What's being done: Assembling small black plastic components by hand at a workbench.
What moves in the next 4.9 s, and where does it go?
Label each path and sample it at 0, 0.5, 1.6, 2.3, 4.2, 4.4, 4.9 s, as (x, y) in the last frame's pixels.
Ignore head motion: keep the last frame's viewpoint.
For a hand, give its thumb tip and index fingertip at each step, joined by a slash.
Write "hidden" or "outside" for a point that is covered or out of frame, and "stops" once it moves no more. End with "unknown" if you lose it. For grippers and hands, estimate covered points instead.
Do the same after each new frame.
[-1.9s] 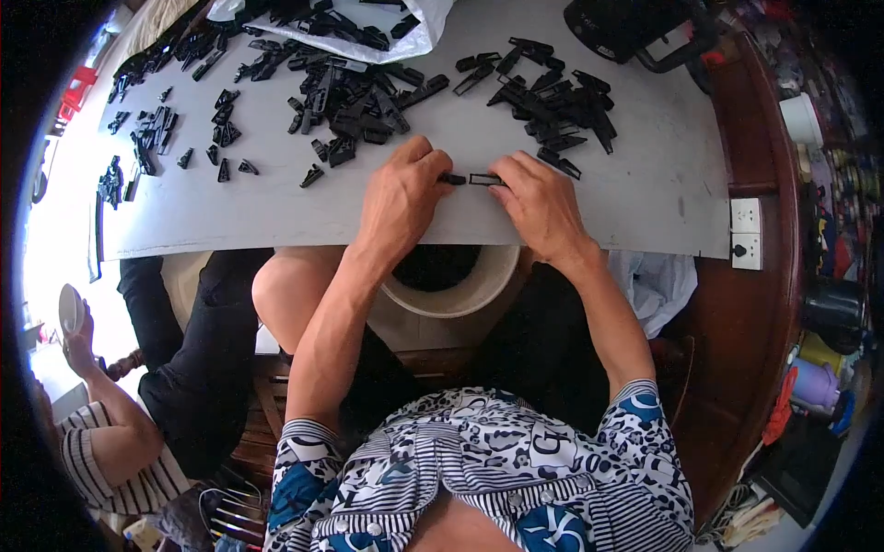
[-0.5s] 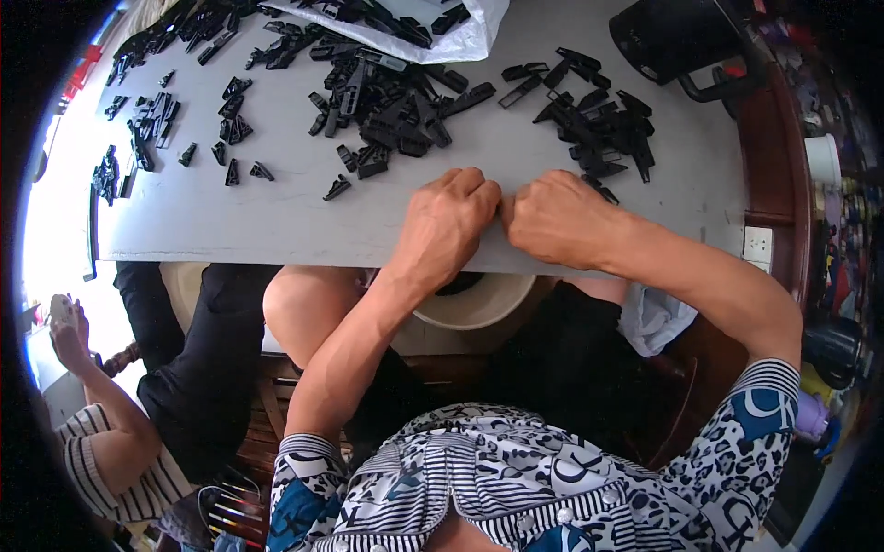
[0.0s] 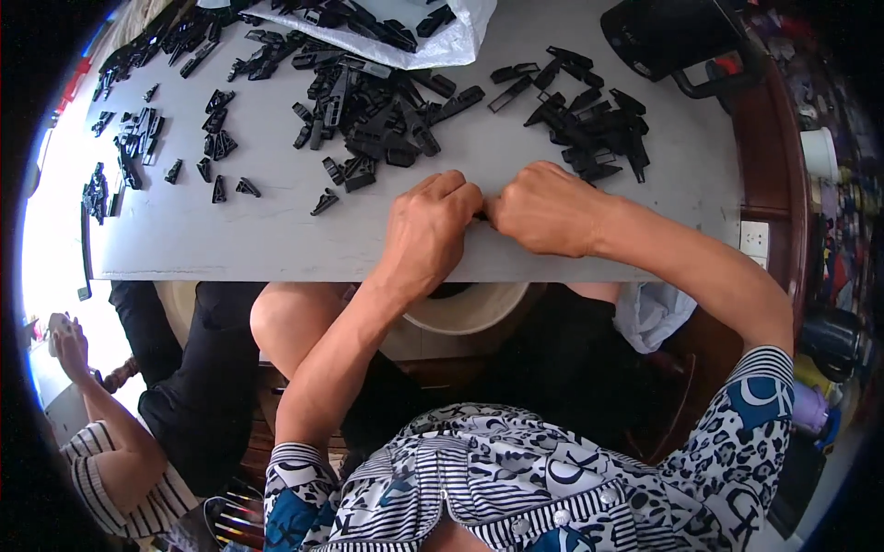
left hand: (463, 215)/(466, 210) (488, 213)/(480, 202) (378, 163)/(376, 136) (408, 174)/(420, 145) (451, 230)/(450, 213) (452, 231)/(451, 215) (452, 235)/(450, 226)
right hand: (515, 218)/(521, 217) (531, 221)/(549, 210) (489, 299)/(486, 295) (431, 126)/(444, 108) (500, 221)/(508, 219) (505, 221)/(508, 219) (491, 232)/(500, 227)

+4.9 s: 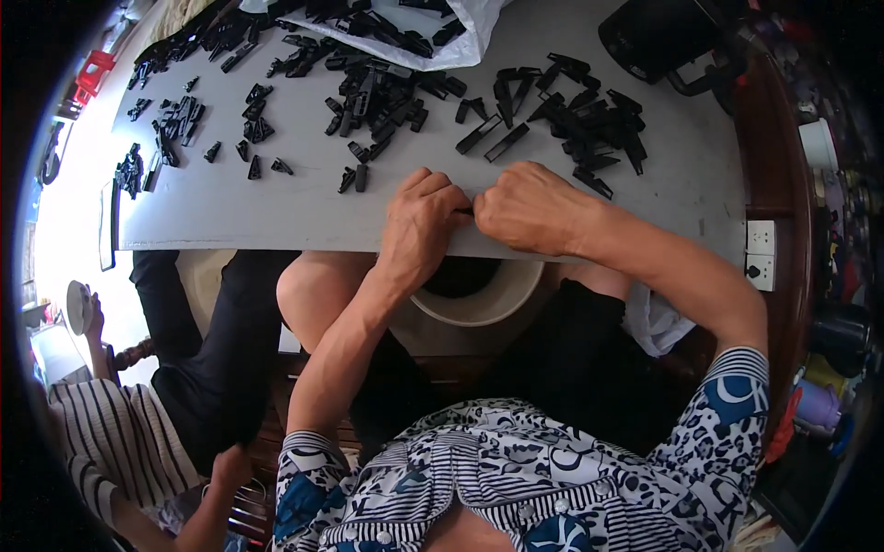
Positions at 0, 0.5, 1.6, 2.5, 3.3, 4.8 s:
right hand: (498, 216)/(507, 213) (493, 224)/(499, 224) (501, 211)/(500, 211) (499, 208)/(499, 206) (508, 215)/(521, 202) (501, 217)/(512, 218)

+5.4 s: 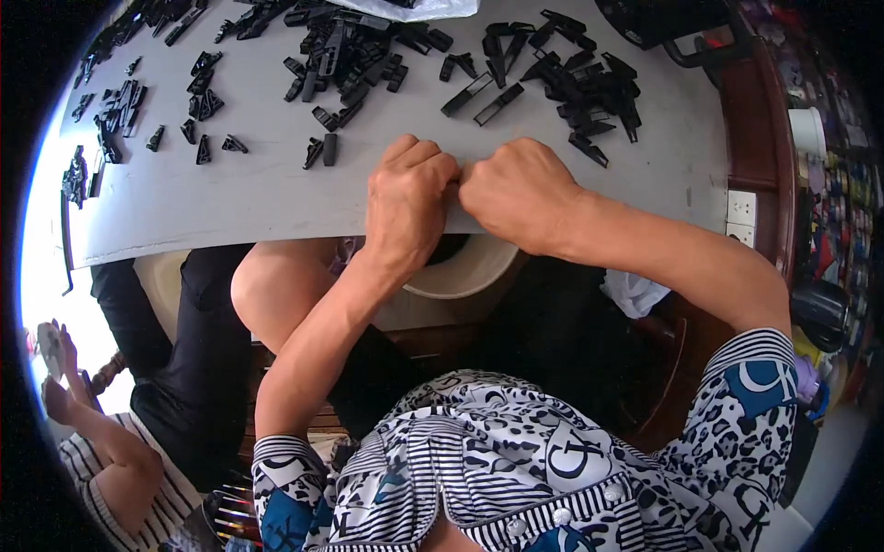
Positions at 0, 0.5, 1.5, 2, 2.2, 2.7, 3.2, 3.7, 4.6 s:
long black slotted plastic piece: hidden hidden (510, 185) (510, 218) (491, 221) hidden hidden hidden hidden
small black plastic clip: (330, 149) (330, 149) (330, 149) (330, 149) (330, 149) (371, 148) (410, 148) (444, 168) (441, 169)
long black slotted plastic piece: (499, 103) (499, 103) (499, 103) (499, 103) (499, 103) (499, 103) (498, 109) (508, 156) (470, 169)
left hand: (438, 182)/(446, 180) (438, 176)/(443, 173) (471, 181)/(463, 172) (500, 218)/(498, 194) (497, 222)/(498, 196) (342, 147)/(324, 136) (415, 159)/(413, 146) (427, 176)/(429, 160) (427, 177)/(429, 164)
right hand: (488, 200)/(493, 201) (490, 189)/(492, 188) (510, 202)/(535, 193) (502, 228)/(523, 218) (492, 233)/(509, 226) (464, 266)/(457, 246) (513, 109)/(508, 93) (511, 153)/(493, 135) (494, 167)/(497, 166)

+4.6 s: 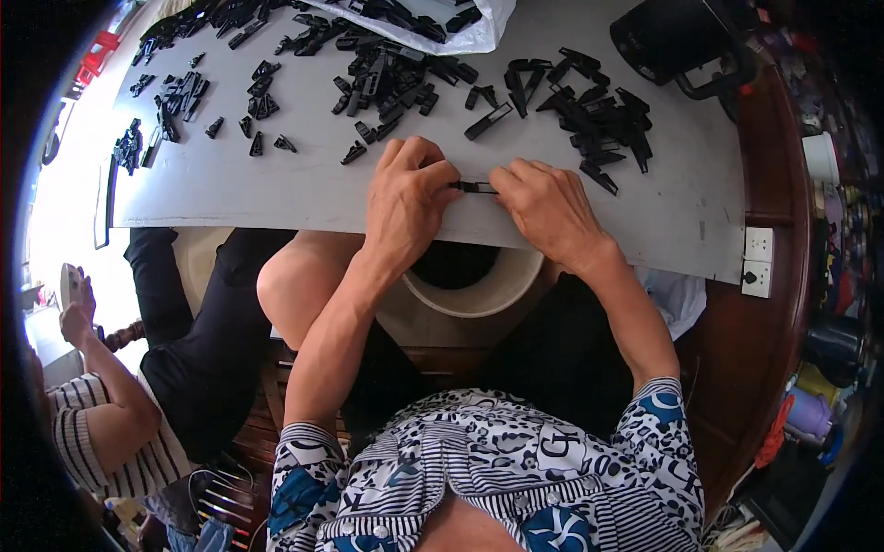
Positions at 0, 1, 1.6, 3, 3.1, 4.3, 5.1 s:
small black plastic clip: (463, 186) (458, 188) (445, 181) hidden hidden hidden hidden
long black slotted plastic piece: (488, 188) hidden (466, 189) hidden hidden hidden hidden
small black plastic clip: hidden hidden hidden (424, 112) (432, 119) (469, 165) (474, 166)
long black slotted plastic piece: (488, 121) (488, 121) (488, 121) (488, 121) (488, 121) (499, 167) (496, 169)
left hand: (451, 193)/(453, 180) (452, 194)/(452, 185) (440, 187)/(441, 175) (429, 124)/(415, 118) (433, 129)/(422, 124) (460, 170)/(460, 155) (465, 172)/(461, 159)
right hand: (510, 188)/(514, 188) (495, 197)/(504, 202) (485, 197)/(492, 189) (478, 190)/(479, 168) (477, 155)/(479, 133) (511, 177)/(523, 173) (512, 179)/(523, 172)

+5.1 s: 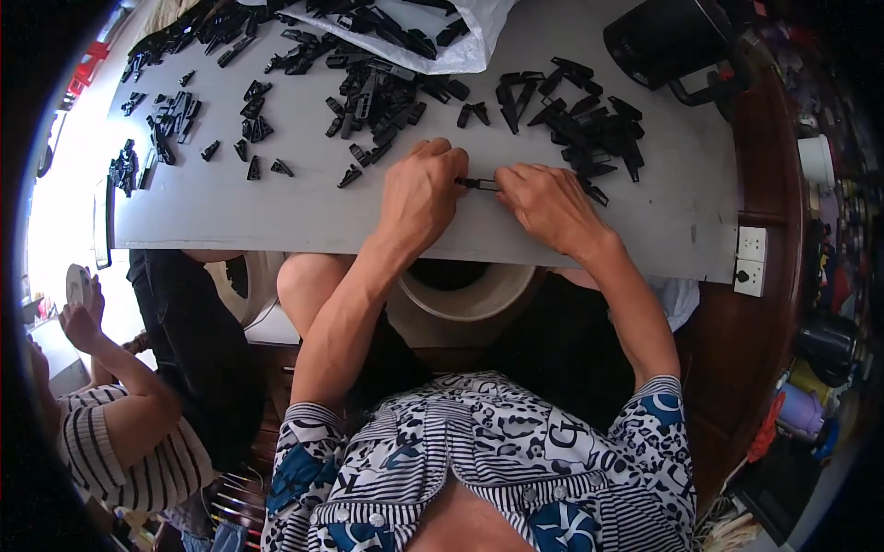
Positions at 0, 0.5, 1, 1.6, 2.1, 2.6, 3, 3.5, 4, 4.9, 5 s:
small black plastic clip: (467, 182) (469, 183) (466, 181) (462, 179) (460, 176) (486, 182) hidden hidden hidden hidden hidden
long black slotted plastic piece: (489, 185) hidden hidden hidden hidden (519, 191) (520, 231) hidden hidden hidden hidden
small black plastic clip: (464, 116) (464, 116) (464, 116) (464, 116) (464, 116) (464, 116) (464, 116) (466, 145) (467, 172) (485, 187) (485, 188)
long black slotted plastic piece: (594, 192) (594, 192) (594, 192) (594, 192) (594, 192) (594, 192) (594, 192) (594, 192) (583, 184) (577, 206) (573, 210)
long black slotted plastic piece: hidden hidden hidden hidden hidden (596, 170) (596, 170) (596, 170) (593, 173) (583, 181) (581, 172)
left hand: (459, 188)/(454, 176) (458, 183)/(453, 173) (453, 184)/(455, 175) (460, 185)/(456, 175) (460, 184)/(453, 172) (483, 169)/(486, 171) (504, 221)/(511, 206) (454, 136)/(473, 114) (470, 185)/(474, 158) (481, 193)/(481, 181) (481, 193)/(481, 180)
right hand: (505, 193)/(515, 186) (508, 198)/(505, 193) (494, 199)/(501, 201) (499, 191)/(501, 187) (493, 191)/(499, 188) (530, 204)/(547, 202) (516, 243)/(535, 241) (478, 294)/(485, 289) (571, 199)/(587, 177) (583, 206)/(574, 193) (583, 205)/(568, 191)

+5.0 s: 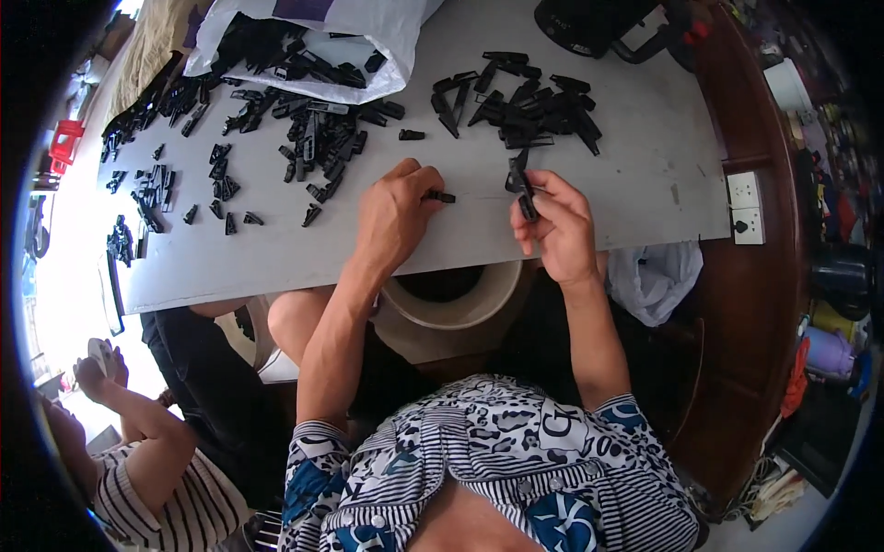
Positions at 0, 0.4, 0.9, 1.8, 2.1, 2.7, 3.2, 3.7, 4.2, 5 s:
long black slotted plastic piece: (525, 199) (488, 194) (467, 200) hidden hidden hidden hidden (474, 190) (479, 231) hidden
small black plastic clip: (412, 135) (412, 135) (412, 135) (412, 135) (412, 135) (412, 135) (412, 135) (412, 135) (412, 135) (449, 196)
left hand: (438, 203)/(435, 191) (438, 203)/(436, 191) (435, 205)/(435, 190) (436, 202)/(440, 195) (432, 199)/(435, 193) (429, 196)/(436, 192) (430, 194)/(440, 189) (436, 188)/(425, 181) (468, 223)/(468, 213) (443, 203)/(445, 190)
right hand: (538, 191)/(522, 181) (484, 204)/(487, 197) (481, 210)/(488, 200) (474, 216)/(479, 216) (471, 216)/(474, 215) (474, 206)/(475, 204) (475, 204)/(475, 202) (488, 204)/(505, 194) (482, 245)/(501, 240) (517, 166)/(535, 172)

